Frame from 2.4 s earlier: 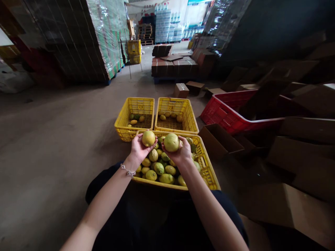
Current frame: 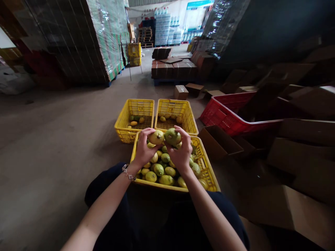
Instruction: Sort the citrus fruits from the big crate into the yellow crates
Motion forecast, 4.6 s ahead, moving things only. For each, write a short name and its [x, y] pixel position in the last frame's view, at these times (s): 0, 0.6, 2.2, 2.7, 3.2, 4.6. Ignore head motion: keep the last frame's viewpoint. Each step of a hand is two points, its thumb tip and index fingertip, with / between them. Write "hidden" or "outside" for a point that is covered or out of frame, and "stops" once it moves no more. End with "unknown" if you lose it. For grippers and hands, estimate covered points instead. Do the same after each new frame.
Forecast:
pale green lemon: [172, 137] [169, 136] [165, 143] [165, 143] [167, 144] [168, 146]
left hand: [165, 144]/[154, 132] [149, 130]/[153, 132] unknown
right hand: [167, 141]/[173, 131] [171, 133]/[171, 134] [163, 135]/[163, 138] [167, 132]/[166, 141] [172, 132]/[166, 139] [174, 138]/[170, 139]

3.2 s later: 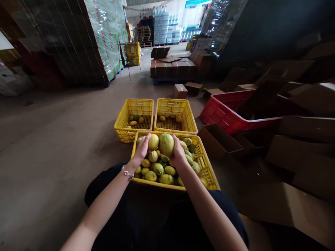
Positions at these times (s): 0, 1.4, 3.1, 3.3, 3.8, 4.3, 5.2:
right hand: [171, 131]/[165, 138] [173, 137]/[169, 138] [173, 136]/[170, 138] [169, 138]/[167, 138] [171, 140]/[169, 139] [172, 137]/[170, 138] [174, 140]/[173, 138]

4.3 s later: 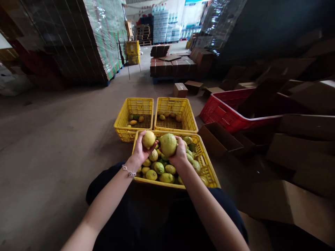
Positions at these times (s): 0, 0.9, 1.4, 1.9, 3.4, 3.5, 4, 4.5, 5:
small yellow lemon: [149, 139] [148, 140] [146, 141] [147, 141] [151, 139] [152, 140] [153, 140] [152, 133] [155, 134]
pale green lemon: [168, 144] [170, 144] [169, 144] [169, 145] [165, 141] [166, 141] [166, 142] [171, 134] [171, 135]
left hand: [144, 131]/[149, 131] [143, 135]/[150, 135] [141, 135]/[148, 134] [141, 135]/[148, 134] [145, 132]/[154, 137] [146, 133]/[154, 137] [146, 132]/[157, 138] [159, 139]/[148, 129] [159, 141]/[153, 130]
right hand: [173, 136]/[170, 137] [175, 139]/[174, 137] [174, 137]/[172, 138] [173, 137]/[171, 138] [165, 133]/[160, 134] [166, 133]/[161, 134] [167, 133]/[159, 137] [162, 138]/[172, 129] [167, 139]/[173, 128]

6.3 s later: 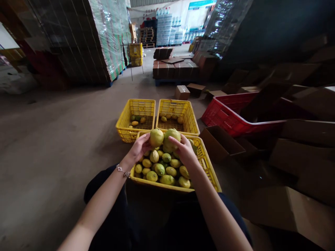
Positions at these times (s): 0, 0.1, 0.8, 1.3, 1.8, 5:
small yellow lemon: [157, 137] [156, 140] [148, 140] [145, 139] [141, 137] [140, 124]
pale green lemon: [172, 139] [171, 141] [172, 141] [174, 142] [175, 143] [162, 123]
left hand: [153, 133]/[153, 134] [154, 134]/[155, 135] [145, 129]/[154, 130] [141, 131]/[146, 125] [137, 131]/[140, 127] [140, 158]/[138, 158]
right hand: [167, 136]/[171, 135] [166, 136]/[171, 135] [176, 133]/[169, 133] [181, 133]/[171, 129] [180, 135]/[174, 131] [155, 143]/[161, 142]

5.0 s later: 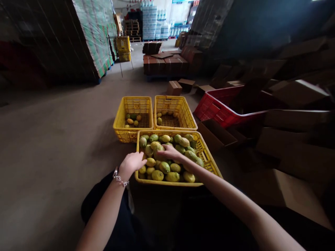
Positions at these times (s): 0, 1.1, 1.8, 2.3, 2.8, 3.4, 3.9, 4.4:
large bumpy green lemon: [157, 148] [203, 145] [198, 144] [189, 150] [191, 150] [195, 151] [192, 151] [184, 145]
golden yellow lemon: hidden [153, 169] [173, 151] [168, 143] [186, 147] [191, 150] [186, 150] [171, 143]
left hand: [146, 160]/[143, 160] [151, 168]/[152, 162] [166, 153]/[162, 152] [153, 133]/[160, 133] [166, 132]/[176, 137] [174, 138]/[179, 142] [171, 134]/[176, 140] [162, 134]/[166, 135]
right hand: [160, 143]/[166, 141] [210, 133]/[197, 134] [205, 131]/[196, 133] [193, 136]/[188, 138] unknown

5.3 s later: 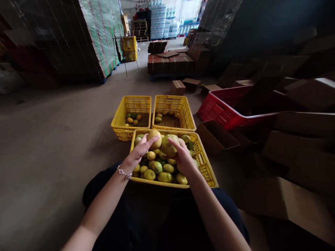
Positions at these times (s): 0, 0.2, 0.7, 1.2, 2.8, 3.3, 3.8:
large bumpy green lemon: [170, 145] [172, 141] [179, 142] [176, 139] [168, 148] [167, 150] [171, 147]
left hand: [159, 134]/[156, 133] [164, 149]/[158, 131] [167, 150]/[164, 135] [155, 139]/[154, 127] [153, 132]/[151, 139] [149, 132]/[151, 138] [153, 134]/[158, 138]
right hand: [167, 138]/[169, 138] [162, 146]/[173, 133] [168, 148]/[185, 132] [179, 140]/[177, 132] [172, 135]/[169, 139] [170, 137]/[168, 141] [173, 137]/[170, 140]

